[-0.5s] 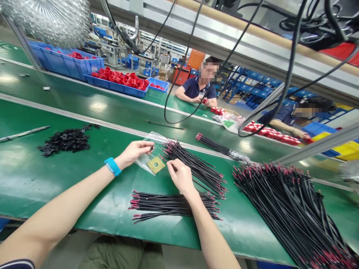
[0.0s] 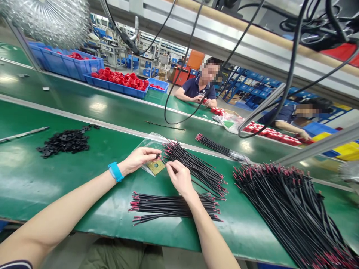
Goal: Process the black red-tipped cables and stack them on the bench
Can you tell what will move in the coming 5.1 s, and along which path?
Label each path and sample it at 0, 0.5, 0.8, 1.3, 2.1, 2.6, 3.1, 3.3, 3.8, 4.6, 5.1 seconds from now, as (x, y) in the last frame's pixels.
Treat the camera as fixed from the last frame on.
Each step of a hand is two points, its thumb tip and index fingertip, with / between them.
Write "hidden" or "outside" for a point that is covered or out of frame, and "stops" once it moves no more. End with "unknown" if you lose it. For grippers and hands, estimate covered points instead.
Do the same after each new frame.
black red-tipped cable: (193, 181) (194, 182) (195, 182) (194, 182) (193, 182) (192, 181) (202, 169) hidden hidden hidden hidden
small black plastic clip: (159, 155) (163, 162) (165, 164) (165, 164) (165, 165) (164, 165) hidden hidden hidden hidden hidden
black red-tipped cable: hidden hidden hidden hidden hidden hidden hidden hidden (179, 208) (196, 187) (193, 188)
left hand: (158, 157)/(161, 153) (161, 163)/(167, 153) (162, 164)/(169, 153) (163, 166)/(169, 152) (163, 166)/(167, 164) (165, 167)/(167, 165) (113, 125)/(102, 120) (104, 127)/(96, 127) (106, 148)/(106, 148) (122, 144)/(120, 142) (128, 139)/(129, 137)
right hand: (168, 165)/(166, 167) (169, 165)/(167, 167) (170, 164)/(168, 171) (168, 164)/(165, 171) (167, 165)/(165, 173) (166, 165)/(164, 172) (183, 157)/(181, 151) (174, 162)/(175, 158) (152, 203)/(155, 199) (170, 173)/(169, 169) (166, 168)/(166, 169)

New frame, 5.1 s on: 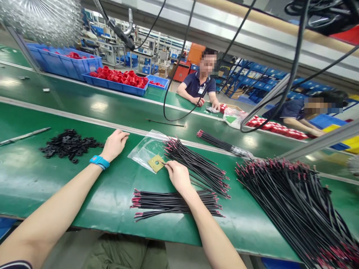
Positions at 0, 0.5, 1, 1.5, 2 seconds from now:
small black plastic clip: hidden (144, 143) (154, 154) (155, 155) (158, 162)
left hand: (127, 137)/(129, 136) (143, 144)/(146, 142) (154, 156)/(157, 150) (154, 158)/(157, 153) (159, 166)/(159, 162)

